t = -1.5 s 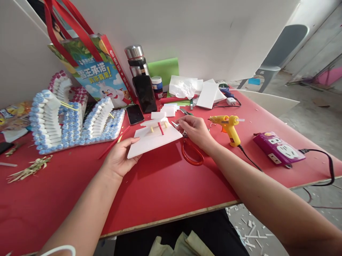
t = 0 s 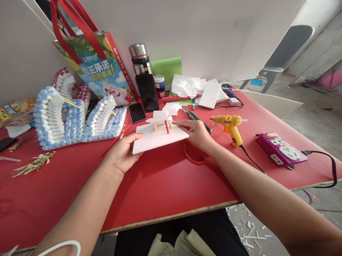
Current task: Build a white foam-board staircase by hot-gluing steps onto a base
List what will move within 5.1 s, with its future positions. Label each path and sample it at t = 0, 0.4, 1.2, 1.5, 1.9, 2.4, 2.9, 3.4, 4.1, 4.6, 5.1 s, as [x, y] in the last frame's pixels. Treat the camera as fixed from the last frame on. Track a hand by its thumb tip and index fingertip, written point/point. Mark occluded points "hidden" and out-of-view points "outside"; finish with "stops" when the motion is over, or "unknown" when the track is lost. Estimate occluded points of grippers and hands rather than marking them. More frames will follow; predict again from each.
white foam-board model on a square base: [160, 137] [159, 138] [151, 137] stops
long red stick: [113, 144] [113, 144] [113, 144] [112, 140] [104, 133] [154, 126] [139, 120] [125, 121] [126, 122] [132, 123] [133, 122]
left hand: [143, 136]/[145, 131] [148, 140]/[144, 134] [116, 142]/[115, 137] [108, 147]/[110, 138] [121, 138]/[124, 136] [151, 134]/[153, 137] [131, 128]/[108, 109] [146, 132]/[148, 127] [142, 130]/[143, 133] [145, 129]/[147, 131] [146, 131]/[147, 131]
right hand: [180, 127]/[171, 124] [181, 130]/[173, 130] [175, 137]/[174, 143] [177, 135]/[177, 142] [179, 127]/[178, 133] [175, 129]/[172, 123] [172, 131]/[173, 133] [161, 142]/[161, 146] [166, 135]/[170, 144] stops

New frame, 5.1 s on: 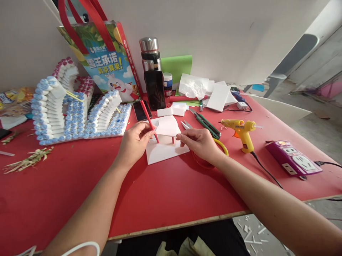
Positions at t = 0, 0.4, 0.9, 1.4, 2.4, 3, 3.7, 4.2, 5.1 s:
long red stick: [150, 122] [150, 122] [149, 120] [149, 120] [141, 124] [156, 131] [176, 136] [170, 132] [176, 133]
scissors with red and yellow handles: [201, 144] [201, 144] [201, 144] [201, 144] [201, 144] [201, 144] [201, 144] [198, 140] [210, 156]
left hand: [155, 131]/[155, 131] [155, 132]/[155, 131] [154, 132]/[154, 132] [154, 131]/[154, 132] [159, 146]/[158, 148] [173, 141]/[174, 141] [175, 139]/[175, 146] [169, 134]/[172, 144] [176, 136]/[178, 147]
right hand: [178, 136]/[181, 145] [171, 141]/[166, 145] [157, 140]/[158, 137] [155, 137]/[154, 136] [162, 150]/[162, 155] [182, 133]/[183, 136] [180, 137]/[181, 140] [206, 153]/[204, 144] [203, 174]/[201, 159]

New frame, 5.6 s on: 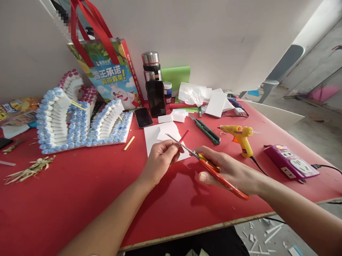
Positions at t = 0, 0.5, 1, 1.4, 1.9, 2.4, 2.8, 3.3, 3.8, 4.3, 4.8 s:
long red stick: [180, 142] [182, 146] [190, 154] [188, 157] [187, 159] [159, 145] [138, 137] [139, 141] [140, 146] hidden hidden
short red stick piece: hidden hidden hidden hidden [189, 143] [189, 143] [189, 143] [191, 142] [174, 137] [155, 144] [160, 147]
scissors with red and yellow handles: [204, 161] [208, 163] [221, 162] [221, 162] [220, 162] [219, 154] [204, 149] [206, 157] stops
left hand: [178, 144]/[183, 154] [184, 147]/[187, 155] [192, 156]/[194, 167] [193, 158]/[194, 168] [193, 157]/[194, 166] [169, 147]/[164, 156] [139, 139]/[136, 146] [156, 130]/[153, 137] [173, 141]/[178, 139] [154, 140]/[154, 142] [161, 145]/[159, 145]
right hand: [197, 178]/[203, 168] [199, 179]/[205, 172] [207, 168]/[222, 172] [207, 166]/[218, 171] [208, 165]/[223, 174] [208, 154]/[221, 162] [202, 147]/[209, 151] [194, 141]/[194, 141] [174, 142]/[177, 142] [189, 130]/[186, 130] [186, 134]/[184, 135]

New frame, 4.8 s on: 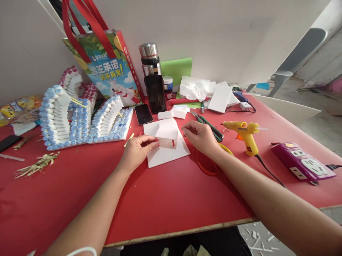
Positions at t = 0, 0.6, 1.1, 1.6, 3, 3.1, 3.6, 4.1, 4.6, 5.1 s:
short red stick piece: [158, 144] [159, 144] [155, 141] [166, 126] [162, 136] [162, 136] [163, 136] [163, 136] [165, 132] [162, 130]
scissors with red and yellow handles: [206, 156] [206, 156] [203, 145] [208, 141] [185, 141] [185, 141] [186, 142] [187, 142] [186, 140] [199, 133]
left hand: [160, 143]/[158, 142] [161, 143]/[158, 142] [157, 138]/[157, 139] [163, 121]/[166, 125] [164, 132]/[167, 132] [164, 132]/[167, 132] [165, 132]/[168, 135] [164, 132]/[167, 140] [165, 131]/[165, 137] [167, 134]/[162, 133]
right hand: [185, 131]/[183, 132] [185, 132]/[183, 133] [204, 150]/[211, 147] [212, 150]/[212, 146] [178, 161]/[178, 133] [178, 163]/[179, 133] [179, 162]/[180, 134] [179, 160]/[180, 135] [178, 151]/[182, 138] [193, 134]/[199, 135]

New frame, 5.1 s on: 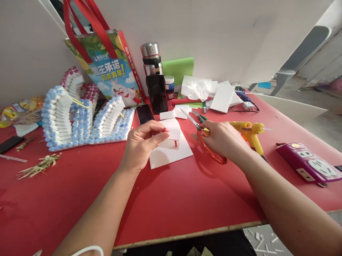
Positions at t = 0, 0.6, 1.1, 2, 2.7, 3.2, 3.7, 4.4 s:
short red stick piece: [166, 131] [157, 144] [161, 144] [162, 144] [162, 125] [161, 128] stops
scissors with red and yellow handles: [203, 134] [200, 145] [199, 155] stops
yellow hot glue gun: [251, 133] [251, 133] [251, 133] [251, 133] [251, 133] [256, 112] [204, 130] [202, 132]
left hand: [170, 134]/[165, 134] [159, 143]/[157, 143] [162, 143]/[161, 143] [163, 143]/[161, 143] [159, 125]/[160, 125] [162, 130]/[165, 127] [160, 132]/[167, 128] [162, 133]/[168, 130]
right hand: [196, 135]/[202, 135] [197, 146]/[206, 150] [181, 151]/[190, 156] [181, 152]/[189, 156] [241, 139]/[253, 145] [239, 118]/[231, 124] [198, 136]/[197, 148] [194, 138]/[201, 152]

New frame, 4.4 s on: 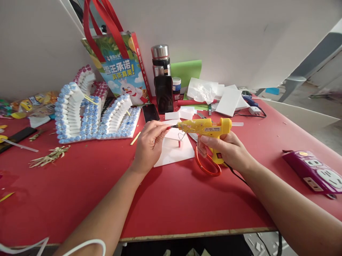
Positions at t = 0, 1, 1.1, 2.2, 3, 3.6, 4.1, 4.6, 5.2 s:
yellow hot glue gun: [209, 132] [209, 133] [209, 133] [210, 132] [210, 132] [214, 138] [210, 150] [203, 155] [202, 154]
left hand: [168, 132]/[174, 129] [170, 131]/[174, 130] [170, 131]/[174, 130] [169, 131]/[173, 131] [170, 131]/[174, 131] [166, 125]/[166, 127] [163, 126]/[163, 126] stops
right hand: [200, 138]/[206, 152] [201, 138]/[207, 153] [201, 138]/[207, 152] [201, 138]/[208, 152] [201, 138]/[209, 152] [200, 147]/[205, 151] [198, 158]/[210, 159] [195, 161]/[207, 162] [195, 160]/[208, 161]

